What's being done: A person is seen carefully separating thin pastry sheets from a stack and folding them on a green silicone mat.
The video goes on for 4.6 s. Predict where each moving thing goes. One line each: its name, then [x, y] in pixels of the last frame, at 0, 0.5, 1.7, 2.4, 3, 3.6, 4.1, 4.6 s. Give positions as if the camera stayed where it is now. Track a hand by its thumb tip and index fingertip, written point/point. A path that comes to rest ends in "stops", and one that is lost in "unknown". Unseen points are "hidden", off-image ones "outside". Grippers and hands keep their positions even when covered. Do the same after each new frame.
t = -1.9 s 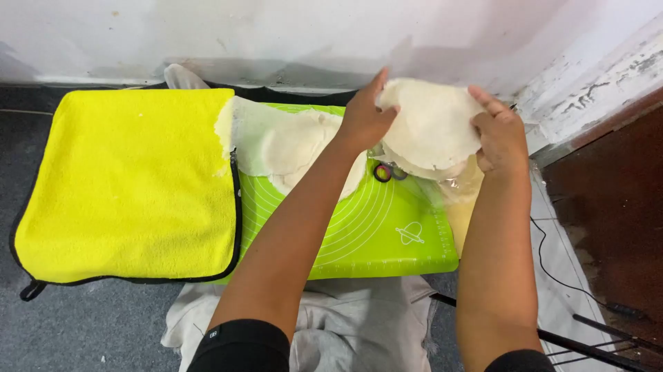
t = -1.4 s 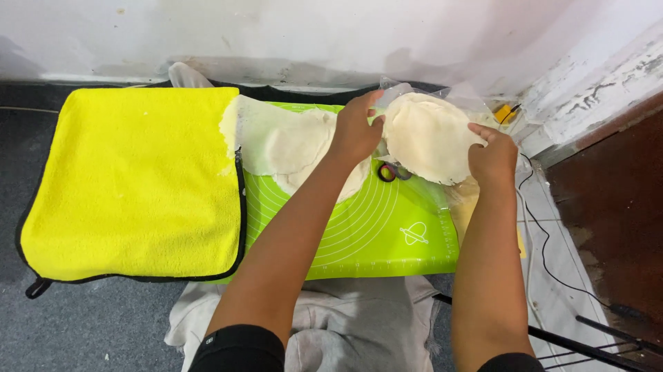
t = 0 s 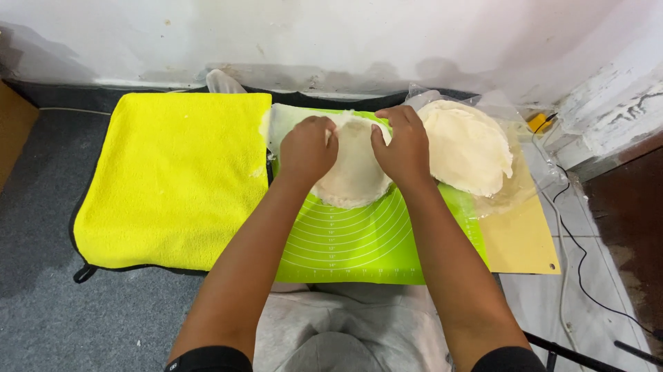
thin round pastry sheet: [288, 126] [353, 126] [471, 142] [457, 151] stops
small stack of pastry sheets: [350, 160] [350, 160] [350, 160] [352, 155] [343, 131] [337, 132] [334, 112] [340, 105]
left hand: [334, 134]/[332, 133] [326, 81]/[339, 77] [316, 128]/[302, 116] [332, 123]/[340, 124] [349, 128]/[347, 116] [300, 123]/[307, 115] [329, 118]/[323, 105] [322, 124]/[337, 124]
right hand: [377, 128]/[378, 115] [391, 125]/[382, 106] [425, 127]/[422, 123] [353, 145]/[350, 141] [356, 140]/[356, 132] [352, 146]/[347, 130] [356, 145]/[348, 134] [352, 140]/[357, 118]

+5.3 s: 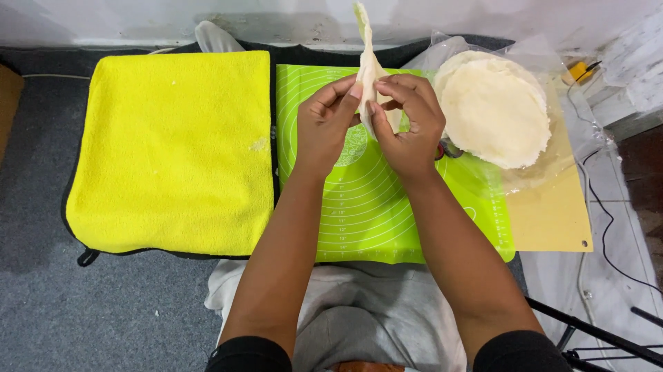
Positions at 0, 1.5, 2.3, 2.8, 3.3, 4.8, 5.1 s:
small stack of pastry sheets: [373, 81] [365, 82] [367, 88] [366, 86] [357, 90] [363, 86] [395, 65]
left hand: [353, 90]/[358, 77] [362, 96]/[361, 95] [356, 96]/[352, 94] [349, 93]/[347, 92] [346, 91]/[347, 81] [336, 82]/[348, 75] [375, 101]/[385, 74]
right hand: [371, 96]/[376, 81] [372, 98]/[378, 87] [386, 99]/[386, 116] [390, 94]/[384, 97] [365, 116]/[371, 84] [397, 83]/[391, 87] [397, 78]/[398, 63]

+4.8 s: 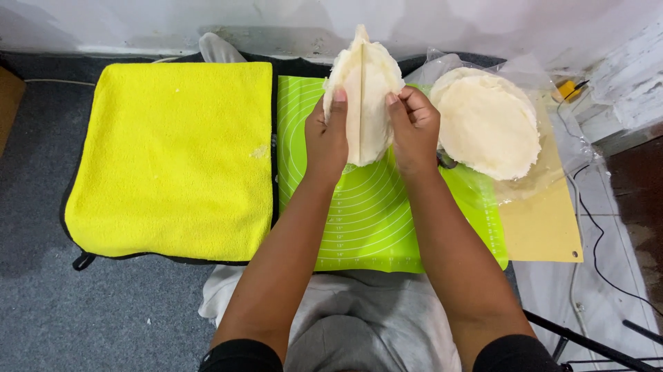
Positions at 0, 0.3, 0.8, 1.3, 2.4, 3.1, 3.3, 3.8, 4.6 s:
small stack of pastry sheets: [363, 98] [394, 79] [364, 70] [377, 69] [376, 68] [374, 85] [375, 79] [369, 67] [369, 72]
left hand: [338, 94]/[349, 87] [376, 111]/[385, 87] [370, 108]/[362, 75] [365, 117]/[370, 84] [375, 110]/[378, 86] [347, 99]/[361, 82] [362, 104]/[368, 84] [373, 111]/[378, 84] [368, 112]/[371, 93]
right hand: [395, 95]/[389, 100] [396, 91]/[397, 77] [375, 101]/[378, 75] [377, 99]/[379, 75] [387, 94]/[385, 81] [408, 92]/[399, 89] [395, 95]/[396, 78] [380, 95]/[395, 73] [378, 95]/[379, 83]

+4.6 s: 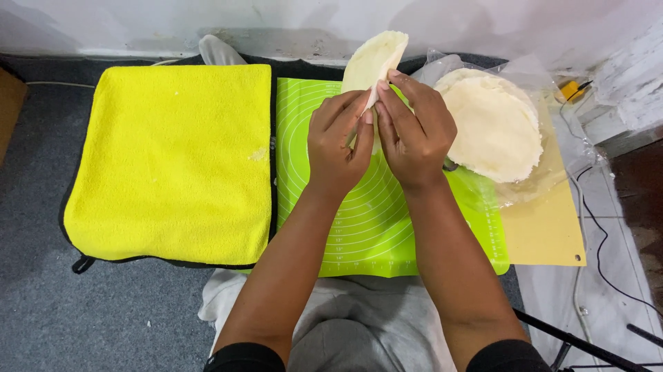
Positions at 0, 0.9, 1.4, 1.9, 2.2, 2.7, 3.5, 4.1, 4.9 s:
small stack of pastry sheets: [371, 74] [374, 88] [375, 78] [378, 88] [387, 88] [361, 76] [380, 101] [369, 102] [379, 87]
left hand: [369, 115]/[373, 95] [364, 110]/[380, 93] [371, 117]/[379, 93] [362, 108]/[373, 93] [366, 112]/[378, 90] [369, 107]/[350, 64] [346, 99]/[361, 84] [335, 98]/[335, 67] [355, 103]/[370, 74]
right hand: [379, 98]/[381, 86] [414, 91]/[404, 84] [369, 108]/[397, 62] [420, 88]/[404, 77] [425, 92]/[407, 86] [370, 109]/[375, 82] [418, 90]/[408, 84] [388, 105]/[383, 94] [377, 112]/[389, 76]

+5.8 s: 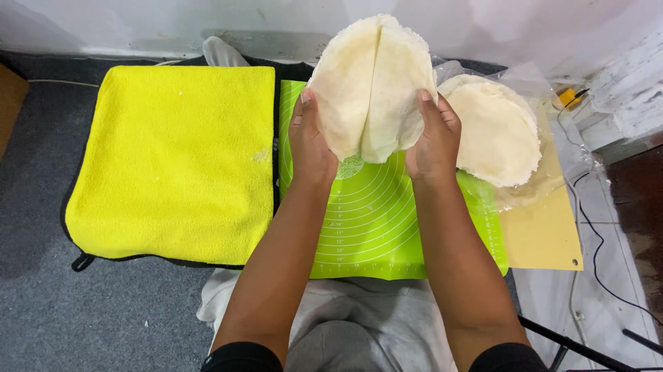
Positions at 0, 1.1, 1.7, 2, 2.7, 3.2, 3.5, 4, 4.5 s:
small stack of pastry sheets: [348, 91] [325, 90] [322, 101] [323, 105] [335, 106] [367, 155] stops
thin round pastry sheet: [400, 89] [420, 91] [438, 97] [448, 101] [482, 93] [430, 95] [392, 121] [355, 100] [363, 97]
left hand: [304, 98]/[316, 85] [267, 91]/[277, 78] [259, 101]/[269, 89] [256, 102]/[266, 90] [296, 93]/[308, 75] [347, 100]/[354, 103] [334, 101]/[343, 88] [336, 97]/[345, 83] [364, 112]/[372, 98]
right hand: [426, 96]/[421, 86] [466, 87]/[464, 77] [496, 89]/[497, 78] [509, 92]/[512, 81] [527, 90]/[529, 69] [471, 91]/[469, 72] [456, 91]/[454, 71] [362, 115]/[361, 104] [385, 111]/[381, 112]

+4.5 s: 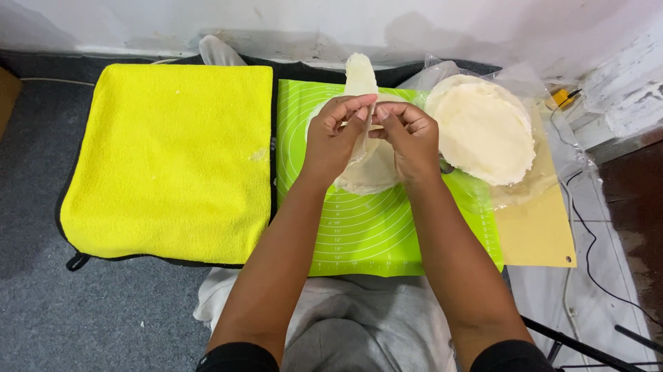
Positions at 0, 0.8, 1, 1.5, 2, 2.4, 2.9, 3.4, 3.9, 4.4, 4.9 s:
thin round pastry sheet: [362, 95] [358, 97] [360, 96] [363, 94] [363, 91] [362, 94] [366, 96] [367, 96] [380, 105] [389, 107] [354, 99]
left hand: [363, 111]/[371, 97] [369, 114]/[362, 92] [365, 115]/[358, 93] [366, 115]/[359, 92] [369, 114]/[372, 93] [375, 121]/[372, 109] [375, 125]/[375, 112] [370, 122]/[369, 109] [380, 129]/[385, 124] [341, 101]/[351, 109] [340, 105]/[352, 96]
right hand: [384, 110]/[380, 111] [377, 119]/[376, 115] [370, 121]/[375, 114] [377, 116]/[375, 112] [380, 112]/[376, 113] [384, 115]/[377, 118] [388, 115]/[384, 117] [385, 115]/[383, 117] [394, 109]/[389, 104] [433, 102]/[434, 82] [362, 122]/[364, 106]

